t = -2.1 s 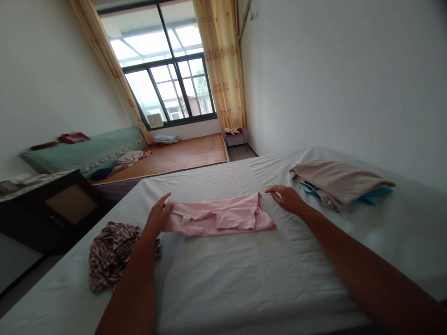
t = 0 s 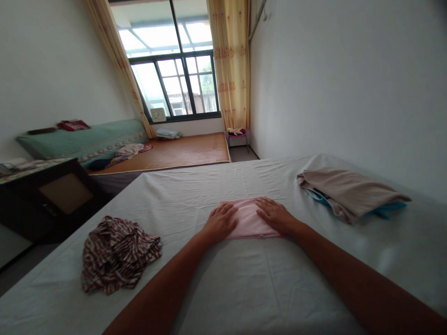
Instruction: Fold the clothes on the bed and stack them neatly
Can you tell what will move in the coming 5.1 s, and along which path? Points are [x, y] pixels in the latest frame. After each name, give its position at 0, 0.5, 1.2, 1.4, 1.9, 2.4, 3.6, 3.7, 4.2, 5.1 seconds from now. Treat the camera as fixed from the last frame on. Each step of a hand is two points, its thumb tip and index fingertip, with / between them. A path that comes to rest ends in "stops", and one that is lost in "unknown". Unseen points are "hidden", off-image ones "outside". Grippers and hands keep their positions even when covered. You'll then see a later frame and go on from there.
pink shirt: [249, 220] [245, 218] [251, 218] [251, 217] [253, 216] [252, 221] [433, 219] stops
maroon and white striped shirt: [120, 253] [120, 253] [120, 253] [120, 253] [120, 253] [120, 253] [120, 253] [120, 253] [126, 255] [215, 206]
right hand: [258, 211]/[254, 203] [251, 221]/[245, 211] [262, 209]/[261, 190] [260, 206]/[263, 190] [261, 205]/[266, 191] [261, 209]/[257, 212] [338, 196]/[332, 186] [300, 208]/[291, 201] [263, 225]/[254, 222] [291, 198]/[286, 195]

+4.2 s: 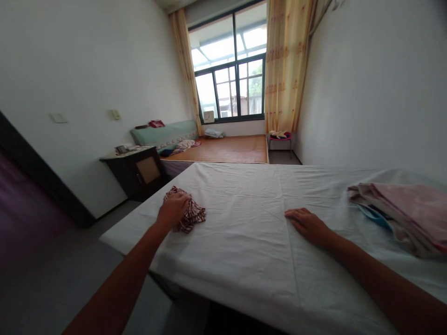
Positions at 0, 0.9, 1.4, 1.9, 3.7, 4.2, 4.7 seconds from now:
maroon and white striped shirt: [185, 210] [251, 187] [244, 206] [239, 205] [262, 191] [260, 194] [261, 205]
left hand: [191, 205]/[192, 203] [269, 151]/[274, 148] [227, 217]/[232, 205] [204, 192]/[205, 194] [200, 162]/[199, 161] [213, 168]/[214, 163] [230, 205]/[232, 206]
right hand: [292, 222]/[284, 217] [330, 203]/[324, 200] [298, 213]/[295, 202] [289, 202]/[285, 204] [373, 183]/[374, 174] [356, 183]/[353, 177] [312, 208]/[304, 200]

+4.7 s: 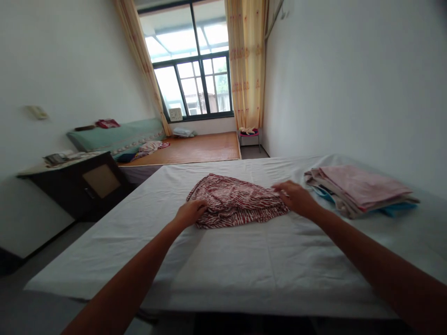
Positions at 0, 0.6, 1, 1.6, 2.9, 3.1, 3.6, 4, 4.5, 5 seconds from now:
maroon and white striped shirt: [236, 201] [236, 192] [243, 207] [236, 205] [234, 203] [233, 214] [246, 239] [241, 178] [231, 148] [235, 172]
left hand: [205, 207]/[207, 208] [166, 178]/[167, 178] [191, 199]/[192, 198] [190, 205]/[192, 206] [166, 173]/[170, 167] unknown
right hand: [280, 196]/[272, 190] [301, 160]/[302, 162] [287, 188]/[287, 188] [276, 196]/[270, 195] [288, 165]/[284, 170] [294, 217]/[286, 208] [330, 262]/[301, 234] [292, 136]/[289, 139] [310, 131]/[308, 122] unknown

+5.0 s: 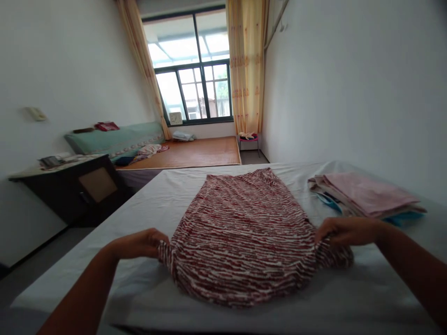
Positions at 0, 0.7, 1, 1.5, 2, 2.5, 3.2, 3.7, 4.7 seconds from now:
maroon and white striped shirt: [243, 180] [245, 203] [243, 200] [246, 221] [248, 223] [243, 225] [239, 226] [240, 224] [242, 222]

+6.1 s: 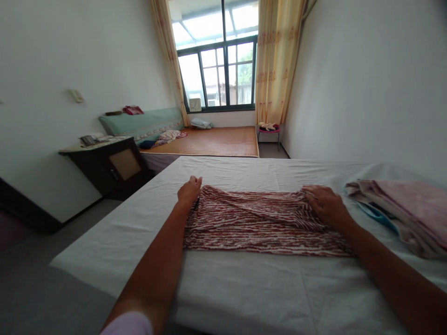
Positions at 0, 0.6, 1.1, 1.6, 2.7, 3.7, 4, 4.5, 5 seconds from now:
maroon and white striped shirt: [260, 221] [257, 220] [262, 222] [263, 222] [260, 222] [300, 223] [289, 223] [292, 217] [298, 219]
left hand: [200, 180]/[197, 185] [198, 194]/[199, 192] [212, 219]/[216, 216] [209, 213]/[209, 215] [190, 205]/[185, 207] [275, 192]/[269, 179] [246, 192]/[250, 192] [259, 192]/[263, 191] [263, 182]/[268, 173]
right hand: [307, 196]/[300, 190] [312, 193]/[310, 189] [304, 217]/[300, 215] [312, 209]/[306, 212] [315, 203]/[308, 200] [348, 193]/[335, 190] [306, 211]/[294, 203] [282, 234]/[282, 230] [287, 236]/[288, 241]

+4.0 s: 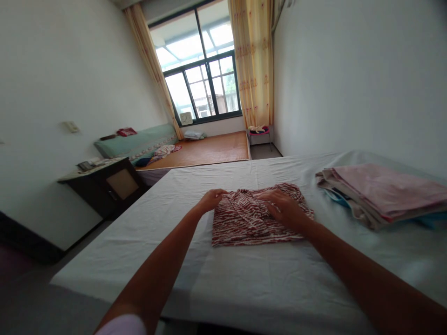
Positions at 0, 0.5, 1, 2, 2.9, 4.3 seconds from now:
maroon and white striped shirt: [258, 217] [264, 211] [263, 211] [262, 218] [232, 221] [253, 218]
left hand: [222, 195]/[228, 194] [237, 193]/[242, 192] [239, 184]/[244, 175] [221, 209]/[221, 200] [194, 206]/[195, 196] [234, 193]/[234, 195]
right hand: [266, 204]/[258, 199] [250, 227]/[253, 223] [252, 228]/[255, 232] [283, 191]/[284, 196] [282, 193]/[281, 200] [240, 239]/[235, 239]

